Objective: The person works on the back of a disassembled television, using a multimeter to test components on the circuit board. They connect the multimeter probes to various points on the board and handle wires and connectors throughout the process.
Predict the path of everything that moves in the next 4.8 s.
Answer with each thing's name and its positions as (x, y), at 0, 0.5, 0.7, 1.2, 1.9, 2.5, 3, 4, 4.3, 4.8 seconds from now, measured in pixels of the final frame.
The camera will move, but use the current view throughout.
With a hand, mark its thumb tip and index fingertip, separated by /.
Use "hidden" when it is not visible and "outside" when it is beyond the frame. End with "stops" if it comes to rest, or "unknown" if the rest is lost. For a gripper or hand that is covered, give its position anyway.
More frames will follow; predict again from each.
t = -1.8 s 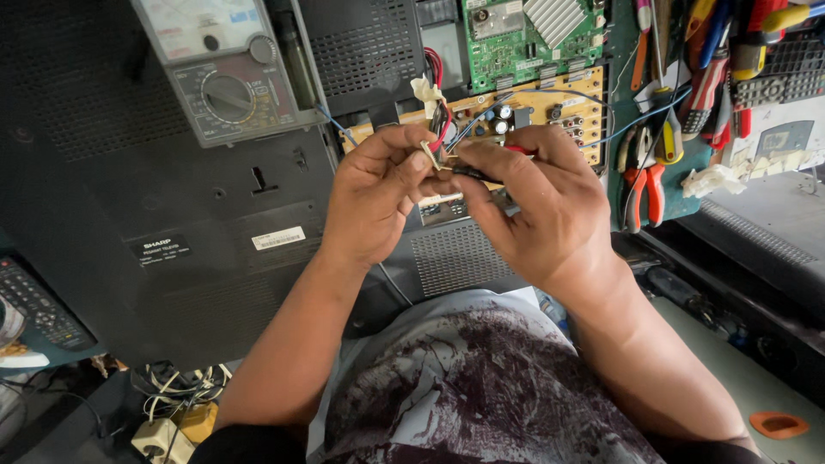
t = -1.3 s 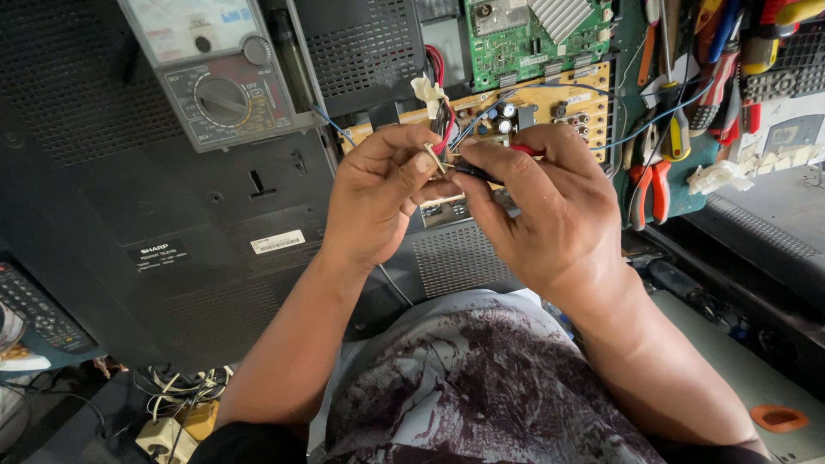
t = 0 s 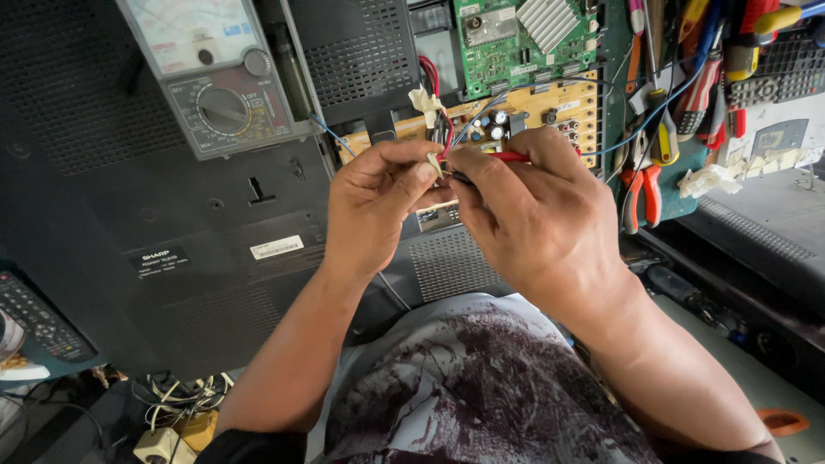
red multimeter probe: (508, 156) (505, 154) (505, 155) (496, 153) (492, 153) (492, 151) (493, 149) hidden hidden hidden
black multimeter probe: (464, 178) (460, 177) (459, 178) (460, 181) (462, 185) (470, 190) hidden hidden hidden (566, 265)
white connector with red and black wires: (437, 159) (437, 159) (437, 158) (437, 155) (440, 157) (439, 156) (441, 150) (430, 142) (428, 146) (403, 115)
left hand: (429, 172)/(433, 153) (430, 173)/(433, 150) (429, 171)/(435, 148) (428, 170)/(429, 152) (435, 172)/(441, 150) (435, 168)/(437, 144) (438, 164)/(441, 141) (425, 158)/(426, 138) (422, 163)/(425, 140) (393, 137)/(389, 111)
right hand: (457, 170)/(458, 155) (459, 174)/(458, 154) (460, 173)/(459, 151) (449, 182)/(448, 154) (448, 180)/(444, 155) (453, 181)/(450, 167) (453, 178)/(447, 165) (444, 179)/(448, 164) (447, 177)/(453, 161) (516, 255)/(533, 223)

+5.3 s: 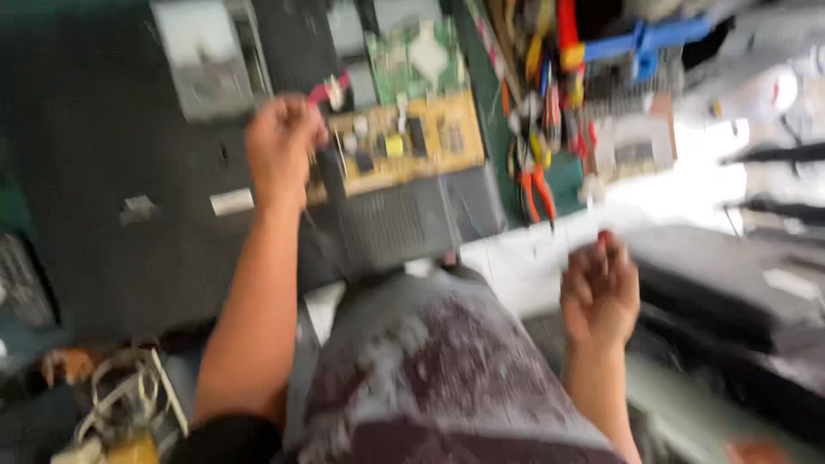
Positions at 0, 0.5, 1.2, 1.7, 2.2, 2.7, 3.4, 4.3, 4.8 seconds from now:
red multimeter probe: (605, 240) (589, 261) hidden hidden hidden hidden hidden hidden hidden
white connector with red and black wires: (309, 101) (310, 100) (327, 120) (347, 122) (330, 115) (348, 109) (350, 117) (325, 120) (337, 136)
left hand: (313, 110)/(308, 113) (312, 105)/(304, 101) (331, 127)/(321, 118) (349, 135)/(341, 114) (329, 132)/(335, 122) (364, 128)/(354, 114) (349, 123)/(342, 114) (329, 122)/(324, 115) (334, 141)/(353, 133)
right hand: (623, 253)/(610, 236) (607, 265)/(587, 255) (581, 229)/(580, 230) (561, 187)/(572, 175) (573, 158)/(572, 163) (588, 159)/(579, 177) (586, 159)/(578, 173) (586, 159)/(581, 177) (586, 160)/(583, 178)

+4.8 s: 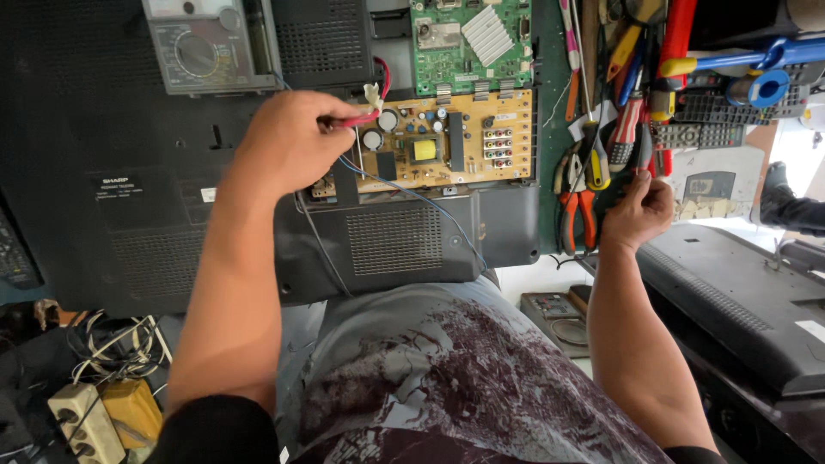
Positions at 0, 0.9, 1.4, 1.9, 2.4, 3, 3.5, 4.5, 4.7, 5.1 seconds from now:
white connector with red and black wires: (346, 122) (389, 84) (398, 82) (416, 90) (395, 28) (397, 30) (395, 29) (404, 36) (405, 33) (402, 30)
left hand: (339, 132)/(367, 118) (380, 86)/(381, 42) (392, 87)/(417, 24) (402, 79)/(394, 108) (382, 86)/(378, 105) (387, 95)/(383, 102) (394, 98)/(386, 100) (402, 101)/(392, 105) (406, 97)/(400, 109) (403, 94)/(397, 108)

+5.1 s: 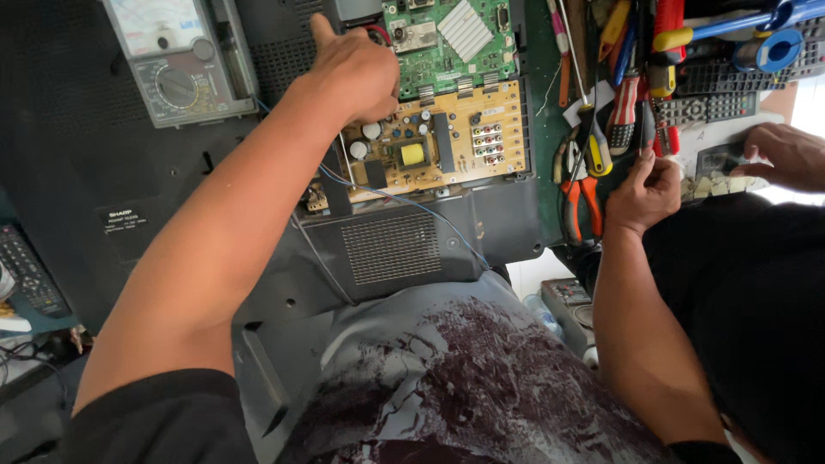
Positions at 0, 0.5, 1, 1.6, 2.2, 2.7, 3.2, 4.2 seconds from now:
left hand: (389, 99)/(383, 114) (393, 94)/(383, 110) (385, 104)/(392, 103) (383, 104)/(380, 109) (398, 97)/(376, 108) (385, 103)/(390, 98) (388, 113)/(388, 105) (389, 117)/(388, 109)

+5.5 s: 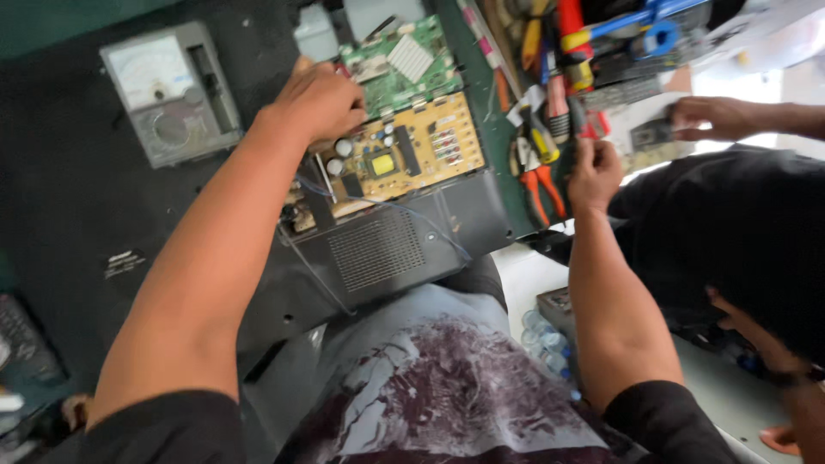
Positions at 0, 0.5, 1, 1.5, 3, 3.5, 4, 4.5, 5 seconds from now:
black multimeter probe: hidden hidden hidden hidden hidden (440, 388) (371, 405) hidden hidden
white connector with red and black wires: (346, 72) (343, 117) stops
black TV power cord: (314, 277) (311, 271) (308, 265) (314, 313) (201, 307) (235, 291) (264, 276) stops
left hand: (363, 112)/(362, 119) (317, 280)/(323, 273) (371, 310)/(364, 302) (364, 371)/(362, 358) (189, 373)/(227, 380) (257, 441)/(261, 425) (311, 431)/(327, 427) (327, 419)/(341, 413) (286, 406)/(311, 394)
right hand: (585, 138)/(585, 154) (597, 209)/(596, 207) (456, 265)/(465, 251) (479, 332)/(468, 310) (475, 329)/(475, 321) (467, 398)/(463, 380) (389, 415)/(354, 381) (345, 441)/(337, 418) (475, 362)/(470, 352)

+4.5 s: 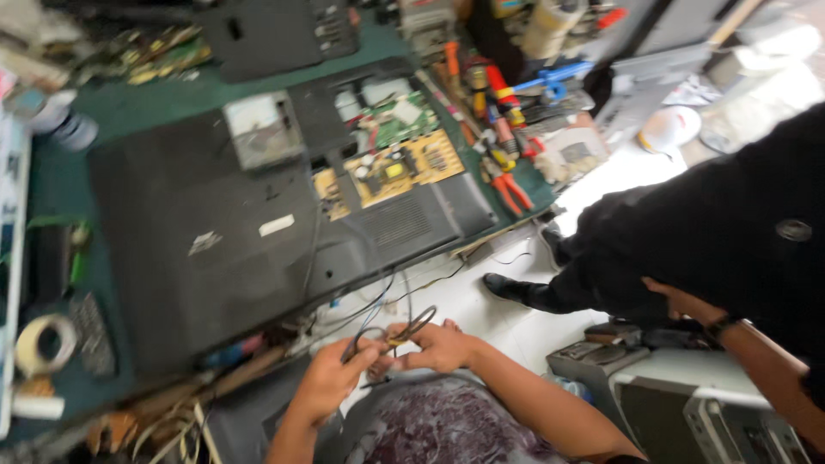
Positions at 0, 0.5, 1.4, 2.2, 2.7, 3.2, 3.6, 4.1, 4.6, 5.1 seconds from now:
red multimeter probe: hidden hidden hidden hidden hidden hidden hidden (252, 200) (168, 260) (277, 236)
black multimeter probe: hidden hidden hidden (510, 273) (498, 195) (471, 193) (449, 191) (481, 82) (459, 67) (404, 88)
left hand: (376, 347)/(385, 352) (339, 342)/(358, 342) (368, 358)/(364, 359) (144, 390)/(140, 370) (213, 250)/(216, 227) (461, 205)/(461, 186) (398, 199)/(400, 185) (252, 204)/(246, 200) (164, 252)/(163, 258) (280, 232)/(276, 233)
right hand: (393, 363)/(383, 353) (492, 328)/(487, 326) (370, 345)/(364, 339) (506, 280)/(494, 258) (476, 200)/(468, 188) (442, 243)/(424, 234) (407, 181)/(395, 182) (478, 80)/(477, 76) (458, 71)/(460, 62) (399, 82)/(401, 89)

